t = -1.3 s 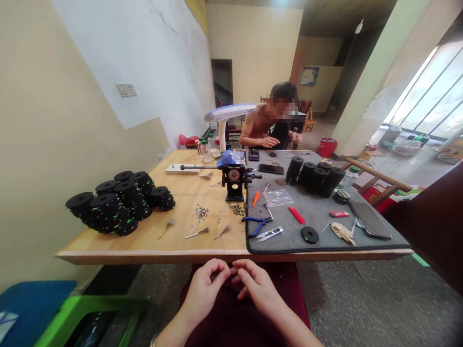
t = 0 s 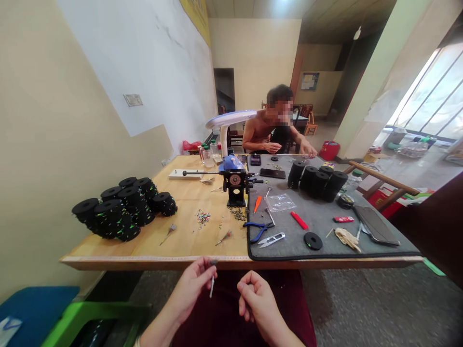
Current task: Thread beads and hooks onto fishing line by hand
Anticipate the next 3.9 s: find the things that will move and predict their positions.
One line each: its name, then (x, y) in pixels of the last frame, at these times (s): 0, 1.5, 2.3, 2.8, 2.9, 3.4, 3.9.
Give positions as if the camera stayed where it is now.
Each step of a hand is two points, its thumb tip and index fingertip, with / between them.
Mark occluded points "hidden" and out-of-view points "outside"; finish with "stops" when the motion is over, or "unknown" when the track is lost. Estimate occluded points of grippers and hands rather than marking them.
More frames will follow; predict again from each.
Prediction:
white-stemmed bundle of wire bead threaders: (213, 276) (228, 305) (225, 305) (224, 307) (223, 307) (223, 304) (214, 296)
thin fishing line: (238, 284) (234, 295) (232, 301) (232, 297) (232, 297) (236, 294) (231, 295)
left hand: (217, 265)/(215, 266) (236, 294)/(232, 299) (232, 289)/(228, 298) (234, 293)/(231, 302) (235, 292)/(231, 303) (237, 297)/(233, 305) (233, 290)/(231, 294)
right hand: (237, 280)/(241, 288) (232, 287)/(238, 296) (229, 295)/(235, 306) (231, 289)/(236, 301) (231, 289)/(236, 298) (236, 286)/(240, 295) (230, 295)/(234, 299)

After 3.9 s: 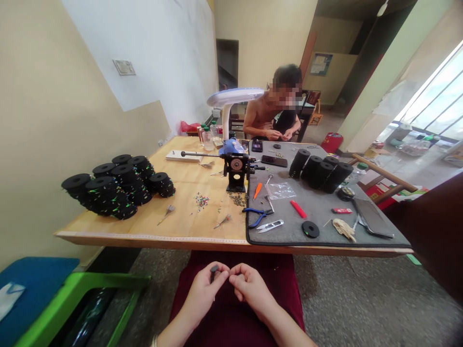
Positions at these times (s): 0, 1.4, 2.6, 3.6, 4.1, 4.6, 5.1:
white-stemmed bundle of wire bead threaders: (213, 277) (214, 267) (202, 219) stops
orange-stemmed bundle of wire bead threaders: (224, 221) (224, 221) (225, 218) (233, 265) (235, 267) (231, 267) (235, 273)
thin fishing line: (229, 275) (230, 269) (243, 260) (237, 267) (237, 269) stops
left hand: (231, 271)/(229, 274) (230, 264)/(227, 274) (222, 223)/(224, 215) (239, 266)/(233, 273) (242, 269)/(235, 274) (240, 268)/(236, 262) (238, 267)/(234, 270)
right hand: (228, 275)/(231, 279) (234, 270)/(233, 271) (244, 257)/(247, 265) (236, 261)/(241, 269) (236, 263)/(241, 271) (236, 262)/(241, 271) (236, 266)/(240, 275)

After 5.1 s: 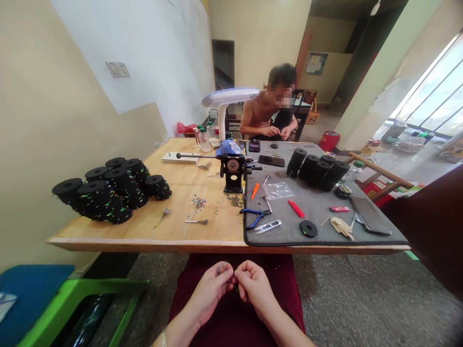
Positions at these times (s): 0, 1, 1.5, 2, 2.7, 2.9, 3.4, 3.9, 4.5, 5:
left hand: (236, 269)/(231, 272) (237, 271)/(233, 276) (237, 271)/(232, 276) (234, 277)/(233, 277) (235, 279)/(234, 280) (233, 281)/(233, 280) (241, 275)/(238, 284) (235, 284)/(235, 287) (237, 274)/(233, 282) (238, 274)/(235, 280)
right hand: (234, 268)/(238, 277) (234, 267)/(237, 274) (242, 261)/(246, 270) stops

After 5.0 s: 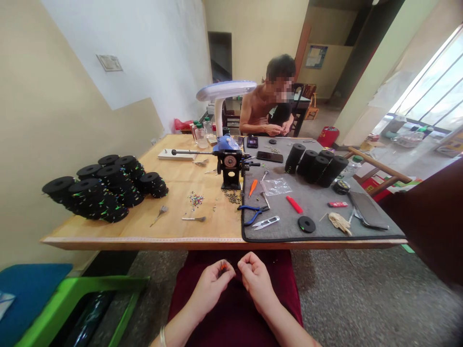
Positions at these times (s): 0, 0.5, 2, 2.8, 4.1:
orange-stemmed bundle of wire bead threaders: (221, 273) (220, 275) (207, 261) (214, 260) (216, 219)
thin fishing line: (237, 267) (235, 268) (235, 270) (231, 258) (245, 257)
left hand: (235, 271)/(232, 277) (236, 269)/(234, 278) (218, 259)/(221, 259) (231, 257)/(228, 265) (208, 202)/(212, 201)
right hand: (239, 261)/(243, 268) (236, 261)/(240, 268) (238, 268)/(241, 270) (239, 255)/(236, 252) (248, 252)/(248, 258)

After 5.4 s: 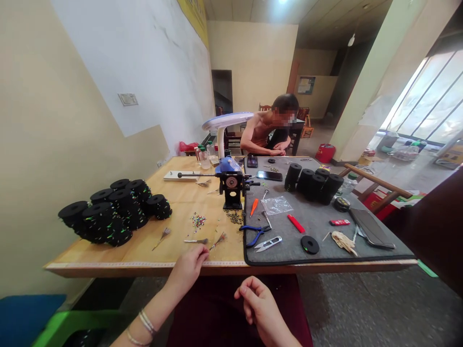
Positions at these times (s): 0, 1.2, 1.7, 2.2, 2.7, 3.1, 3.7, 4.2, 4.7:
thin fishing line: (238, 292) (225, 303) (224, 300) (225, 299) (225, 298) (228, 297) (225, 300) (226, 303) (236, 291)
left hand: (207, 253)/(208, 259) (224, 292)/(223, 300) (224, 292)/(223, 299) (224, 291)/(223, 296) (222, 295)/(226, 298) (226, 295)/(227, 297) (222, 289)/(222, 290) (224, 287)/(223, 298) (213, 290)/(205, 298)
right hand: (241, 284)/(243, 292) (222, 299)/(228, 309) (221, 299)/(227, 309) (220, 298)/(228, 308) (224, 293)/(229, 302) (228, 296)/(232, 303) (232, 300)/(231, 308) (232, 304)/(228, 310) (259, 293)/(255, 296)

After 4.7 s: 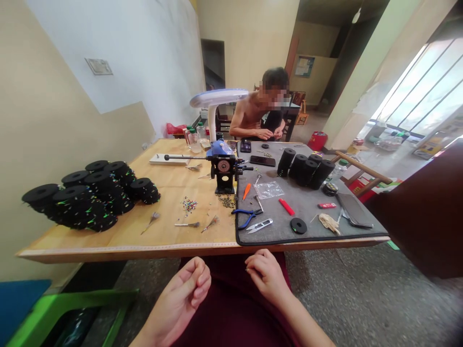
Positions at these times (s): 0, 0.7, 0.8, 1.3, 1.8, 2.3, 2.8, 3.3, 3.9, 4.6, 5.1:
thin fishing line: (228, 270) (234, 267) (234, 267) (225, 263) (222, 261) (231, 262) (258, 266) (258, 267) (252, 262) (244, 265) (217, 288)
left hand: (205, 270)/(197, 278) (204, 268)/(197, 276) (204, 268)/(197, 276) (189, 259)/(185, 266) (183, 255)/(178, 263) (205, 257)/(202, 262) (259, 268)/(261, 266) (258, 265)/(261, 269) (240, 260)/(236, 264) (234, 270)/(230, 274) (221, 287)/(215, 295)
right hand: (250, 270)/(247, 273) (263, 265)/(258, 264) (263, 265)/(258, 265) (263, 266)/(259, 270) (264, 265)/(262, 268) (264, 264)/(263, 270) (263, 264)/(263, 269) (261, 266)/(263, 270) (270, 260)/(268, 264) (259, 263)/(253, 249) (216, 298)/(214, 285)

